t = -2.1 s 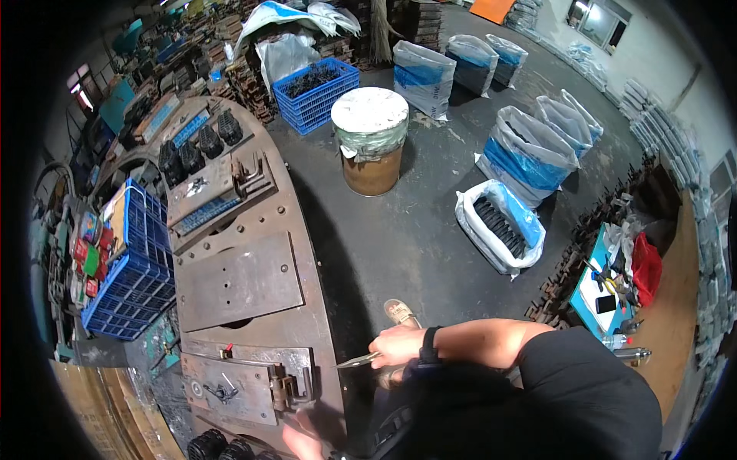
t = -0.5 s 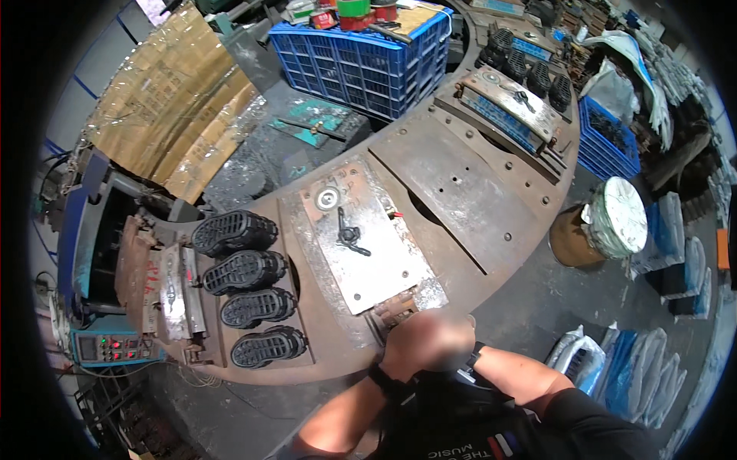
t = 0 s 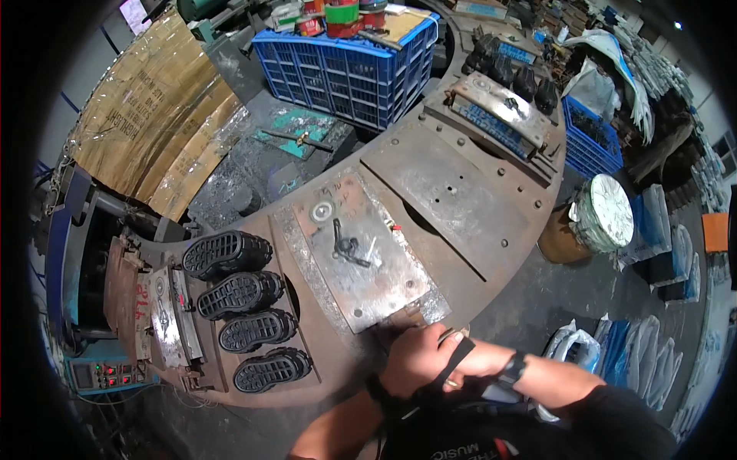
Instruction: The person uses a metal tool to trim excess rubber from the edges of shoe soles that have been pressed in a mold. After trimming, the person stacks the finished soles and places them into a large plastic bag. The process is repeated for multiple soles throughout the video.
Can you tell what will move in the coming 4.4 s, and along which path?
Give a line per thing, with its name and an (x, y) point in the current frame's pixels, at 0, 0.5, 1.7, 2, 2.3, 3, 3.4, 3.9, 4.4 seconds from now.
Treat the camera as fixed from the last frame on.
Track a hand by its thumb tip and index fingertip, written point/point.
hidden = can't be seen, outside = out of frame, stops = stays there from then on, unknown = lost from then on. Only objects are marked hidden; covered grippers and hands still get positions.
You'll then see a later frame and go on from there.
metal pliers: (444, 335) (548, 289) (539, 237) (447, 245) (393, 222) (496, 232) (388, 220) (378, 211) hidden
hinged metal mold lid: (359, 251) (369, 159) (293, 129) stops
black rubber shoe sole: hidden (358, 246) (358, 246) (358, 246) (358, 246) (358, 246) (358, 246) (358, 246) (344, 260)
left hand: (457, 336)/(446, 337) (362, 135)/(354, 147) (377, 287)/(361, 271) (391, 298)/(374, 283) (396, 293)/(383, 277) (389, 279)/(377, 265) (364, 248)/(338, 235) (371, 248)/(351, 238) (348, 254)/(304, 238)
right hand: (432, 367)/(435, 367) (556, 313)/(553, 303) (548, 259)/(546, 265) (469, 259)/(472, 251) (421, 231)/(424, 220) (505, 251)/(508, 254) (416, 228)/(423, 221) (402, 211)/(410, 203) (371, 250)/(374, 247)

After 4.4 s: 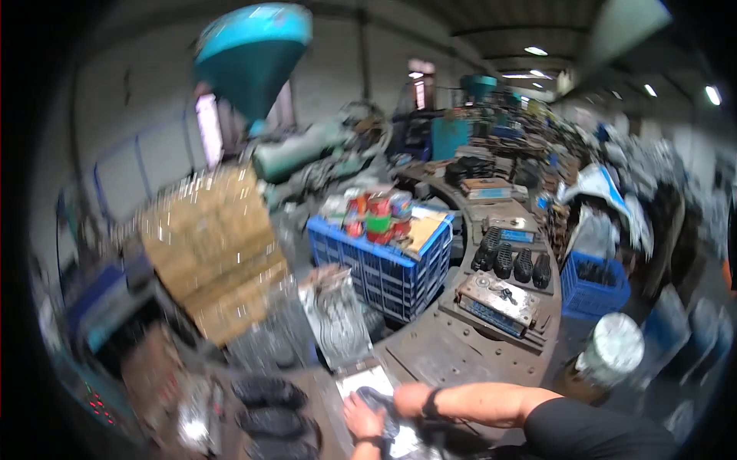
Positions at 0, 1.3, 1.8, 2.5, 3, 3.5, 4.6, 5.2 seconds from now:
metal pliers: hidden (531, 397) (585, 376) (557, 384) (565, 394) hidden outside hidden
hinged metal mold lid: (336, 319) (336, 319) (336, 319) (336, 319) (336, 319) (336, 319) (353, 316) (345, 322)
black rubber shoe sole: (380, 412) (386, 397) (432, 421) (506, 449) outside (286, 415) hidden hidden
left hand: (383, 410)/(351, 392) (362, 387)/(368, 394) (516, 371)/(513, 373) (501, 449)/(475, 448) outside (275, 414)/(278, 418) (349, 284)/(343, 264) (340, 301)/(328, 298)
right hand: (402, 408)/(404, 406) (536, 411)/(542, 411) (588, 395)/(590, 397) (570, 393)/(569, 392) (576, 406)/(582, 401) (597, 453)/(602, 455) outside (610, 418)/(609, 419)

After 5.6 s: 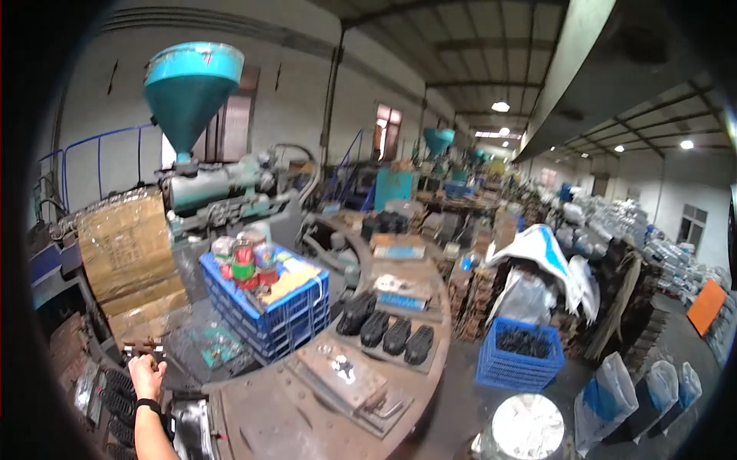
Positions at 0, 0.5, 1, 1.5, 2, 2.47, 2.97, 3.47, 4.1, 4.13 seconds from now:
metal pliers: hidden hidden hidden outside outside (212, 447) (242, 449) hidden hidden hidden
hinged metal mold lid: (155, 366) (161, 367) (169, 355) (144, 377) (184, 439) (181, 434) stops
hinged metal mold lid: (342, 370) (342, 370) (342, 370) (342, 370) (342, 370) (342, 370) (342, 370) (342, 370) (331, 376) (327, 377)
black rubber sprue scrap: hidden hidden hidden hidden (181, 435) (184, 435) (210, 407) hidden hidden hidden
left hand: (159, 366)/(151, 369) (150, 355)/(137, 360) (162, 319)/(152, 313) (163, 376)/(148, 381) outside (200, 453)/(217, 453) (212, 449)/(216, 434) outside (385, 415)/(377, 406) (382, 415)/(374, 407)
right hand: outside outside outside outside outside (239, 453)/(238, 448) outside/(242, 459) (422, 452)/(423, 450) outside outside/(492, 459)

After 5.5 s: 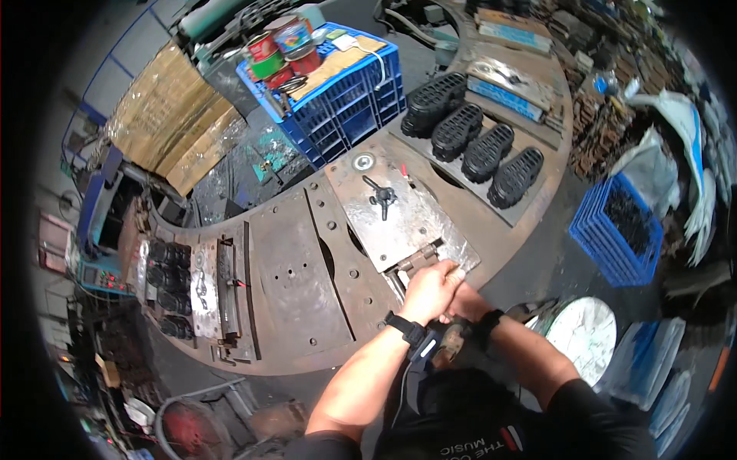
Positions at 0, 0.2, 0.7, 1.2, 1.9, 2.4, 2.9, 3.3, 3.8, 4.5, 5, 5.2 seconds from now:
metal pliers: hidden hidden (454, 281) (561, 267) (494, 187) (361, 237) (295, 247) (261, 263) (256, 265) (222, 270) (232, 271) (222, 275)
hinged metal mold lid: (386, 207) (388, 205) (358, 169) (288, 123) (259, 126) stops
black rubber shoe sole: hidden hidden hidden (316, 209) (316, 209) (316, 209) (316, 209) (316, 209) (316, 209) (316, 209) (245, 248) (236, 251)
left hand: (463, 274)/(459, 274) (465, 276)/(458, 274) (434, 182)/(419, 207) (271, 51)/(264, 48) (461, 253)/(459, 253) (353, 240)/(368, 234) (297, 245)/(311, 230) (269, 261)/(283, 244) (266, 257)/(272, 233) (227, 291)/(240, 273) (240, 253)/(250, 238) (241, 255)/(247, 253)
right hand: (433, 291)/(433, 299) (443, 294)/(441, 301) (446, 298)/(448, 297) (555, 312)/(560, 298) (521, 206)/(519, 214) (398, 226)/(393, 218) (320, 239)/(314, 226) (281, 253)/(280, 243) (274, 261)/(262, 248) (229, 264)/(236, 259) (240, 271)/(251, 266) (239, 276)/(249, 272)

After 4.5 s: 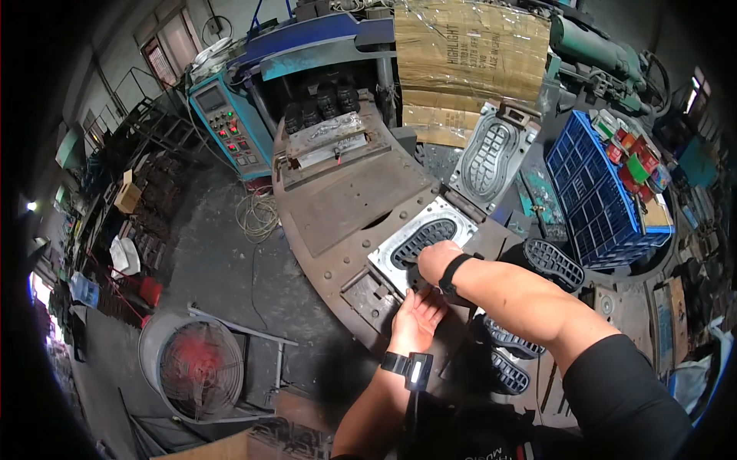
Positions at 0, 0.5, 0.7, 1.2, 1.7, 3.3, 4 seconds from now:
metal pliers: (412, 261) (423, 275) (425, 279) (432, 293) (324, 335) hidden hidden
hinged metal mold lid: (492, 156) (492, 156) (492, 156) (492, 156) (492, 156) (383, 128) (343, 158)
black rubber shoe sole: (421, 243) (431, 249) (428, 247) (416, 254) (336, 291) (376, 291) (376, 291)
left hand: (406, 288)/(431, 285) (438, 264)/(461, 265) (434, 264)/(445, 272) (414, 309)/(453, 305) (305, 307)/(325, 303) (399, 93)/(411, 70) (315, 115)/(302, 114)
right hand: (429, 270)/(433, 266) (443, 292)/(449, 294) (437, 295)/(441, 295) (415, 321)/(431, 301) (308, 359)/(329, 345) unknown

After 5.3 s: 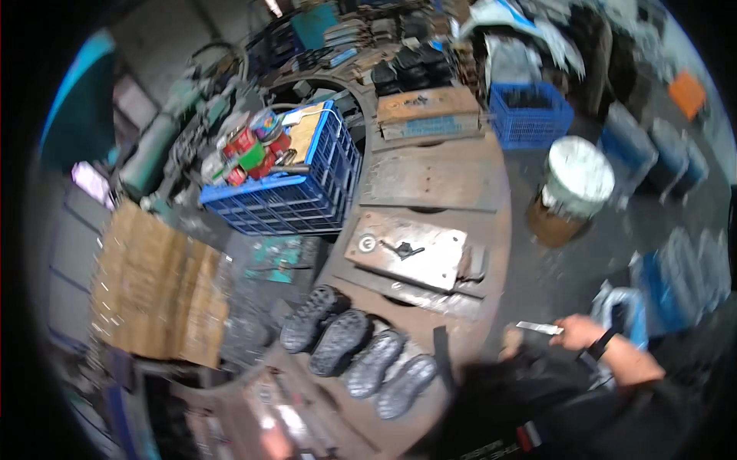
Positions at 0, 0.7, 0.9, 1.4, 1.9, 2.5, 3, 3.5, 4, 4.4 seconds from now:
metal pliers: (540, 328) (550, 261) (502, 222) (515, 160) (532, 178) (544, 191) (509, 257) (502, 271) (502, 269) (541, 235)
hinged metal mold lid: (280, 414) (292, 399) stops
black rubber sprue scrap: hidden hidden (338, 330) (518, 178) hidden hidden hidden hidden hidden hidden
left hand: (281, 421)/(281, 424) (256, 432)/(252, 426) (336, 329)/(347, 318) (498, 233)/(491, 239) (487, 265)/(477, 272) (490, 258)/(482, 280) (474, 305)/(484, 307) (474, 298)/(483, 303) (475, 296)/(481, 309) (496, 267)/(485, 269)
right hand: (556, 341)/(561, 332) (554, 278)/(557, 270) (508, 244)/(496, 241) (527, 165)/(521, 169) (589, 180)/(589, 182) (561, 196)/(557, 196) (521, 256)/(529, 255) (509, 278)/(518, 283) (517, 274)/(523, 279) (555, 241)/(562, 241)

